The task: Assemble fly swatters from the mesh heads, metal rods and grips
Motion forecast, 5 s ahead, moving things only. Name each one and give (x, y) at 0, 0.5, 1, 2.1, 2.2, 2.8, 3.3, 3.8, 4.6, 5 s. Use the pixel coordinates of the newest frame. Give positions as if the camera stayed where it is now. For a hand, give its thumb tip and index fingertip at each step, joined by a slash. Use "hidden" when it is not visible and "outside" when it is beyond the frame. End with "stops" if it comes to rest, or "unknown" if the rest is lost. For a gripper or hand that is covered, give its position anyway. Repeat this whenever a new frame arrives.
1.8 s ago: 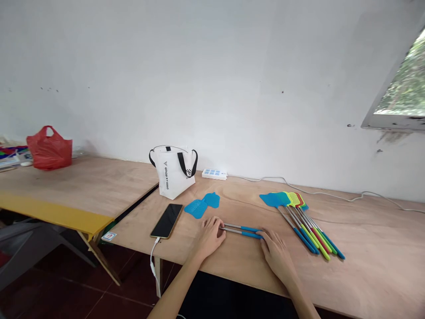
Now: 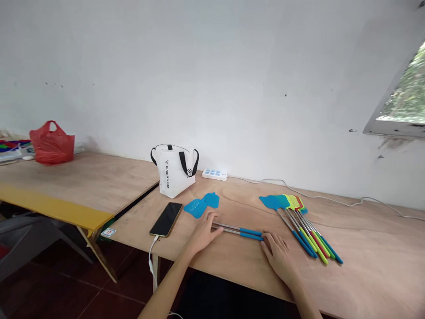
blue mesh swatter head: (195, 208) (197, 207) (198, 211) (201, 209) (201, 209) (201, 210) (191, 207) (197, 208) (206, 213) (207, 213)
metal rod with blue grip: (240, 229) (240, 229) (237, 232) (243, 229) (243, 229) (243, 230) (225, 261) (258, 238) (252, 233) (253, 233)
metal rod with blue grip: (240, 234) (240, 234) (234, 241) (236, 240) (236, 240) (233, 253) (225, 257) (259, 245) (260, 257) (260, 257)
left hand: (219, 227)/(219, 219) (200, 216)/(198, 211) (199, 216)/(193, 201) (199, 203)/(195, 203) (199, 203)/(195, 204) (199, 205)/(195, 204) (188, 202)/(184, 205) (194, 203)/(191, 204) (204, 207)/(201, 206) (205, 207)/(202, 207)
right hand: (264, 241)/(261, 238) (264, 241)/(261, 239) (246, 248)/(244, 248) (254, 240)/(249, 235) (253, 240)/(248, 236) (254, 240)/(248, 237) (233, 257)/(233, 260) (257, 240)/(259, 235) (251, 237)/(256, 240) (251, 237)/(256, 240)

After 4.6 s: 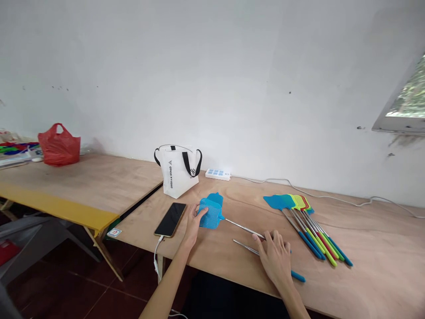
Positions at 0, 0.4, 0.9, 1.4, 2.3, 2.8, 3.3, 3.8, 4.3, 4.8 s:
blue mesh swatter head: (211, 214) (211, 214) (211, 215) (216, 216) (232, 231) (217, 233) stops
blue mesh swatter head: (216, 198) (216, 198) (216, 198) (216, 198) (216, 198) (216, 198) (216, 200) (216, 199) (220, 212) (227, 219)
metal rod with blue grip: (258, 235) (258, 234) (261, 237) (262, 238) (275, 251) (259, 243) stops
left hand: (208, 208)/(205, 206) (209, 208)/(206, 207) (212, 209)/(207, 206) (212, 209)/(208, 208) (230, 221)/(223, 230) (211, 226)/(206, 212) (218, 206)/(209, 199) (218, 202)/(211, 193) (215, 207)/(213, 210) (222, 213)/(221, 214)
right hand: (256, 238)/(261, 242) (256, 238)/(261, 241) (257, 240)/(265, 241) (258, 239)/(264, 242) (256, 244)/(251, 246) (246, 248)/(248, 249) (246, 249)/(249, 253) (247, 248)/(249, 253) (255, 243)/(251, 235) (255, 244)/(251, 239)

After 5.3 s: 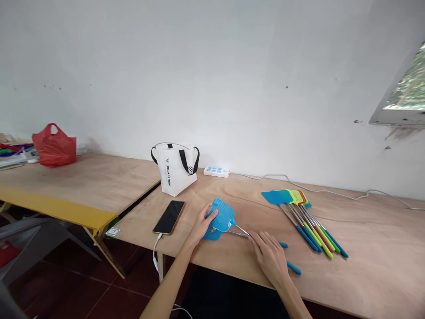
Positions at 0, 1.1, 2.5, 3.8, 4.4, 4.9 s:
blue mesh swatter head: (222, 215) (222, 216) (227, 227) (211, 214) (210, 214) (214, 213)
metal rod with blue grip: (267, 247) (266, 248) (274, 251) (255, 228) (253, 225) (256, 223)
left hand: (218, 209)/(218, 208) (218, 209)/(217, 206) (229, 227)/(224, 230) (216, 213)/(215, 214) (211, 211)/(207, 203) (210, 214)/(207, 199)
right hand: (252, 239)/(248, 234) (251, 240)/(247, 236) (254, 241)/(247, 240) (274, 229)/(269, 231) (274, 228)/(273, 224) (275, 230)/(276, 227)

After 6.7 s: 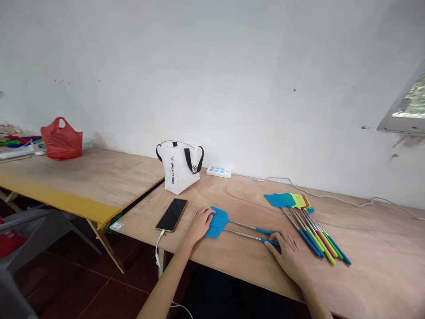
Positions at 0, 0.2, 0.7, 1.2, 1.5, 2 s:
right hand: (268, 242)/(270, 244) (267, 242)/(270, 243) (267, 242)/(268, 231) stops

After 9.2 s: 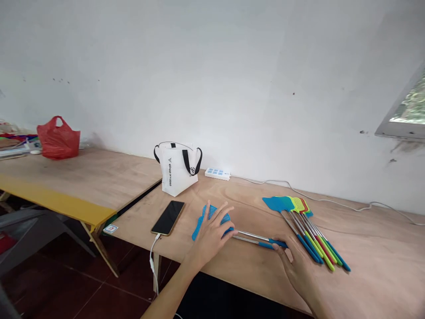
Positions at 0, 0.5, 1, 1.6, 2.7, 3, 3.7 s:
blue mesh swatter head: (212, 222) (210, 225) (200, 215) (199, 218) (207, 227) (193, 219) (188, 218)
metal rod with blue grip: (262, 237) (271, 248) (273, 240) (278, 240) (276, 248) (274, 243) (274, 253)
left hand: (237, 232)/(235, 231) (241, 237)/(238, 239) (226, 225)/(222, 228) (229, 228)/(224, 229) (242, 242)/(236, 241) (223, 229)/(218, 232) (224, 236)/(215, 235)
right hand: (276, 244)/(272, 240) (260, 247)/(260, 248) (288, 247)/(288, 249) (301, 247)/(299, 247) (271, 249)/(268, 251) (299, 247)/(299, 251) (298, 259)/(306, 278)

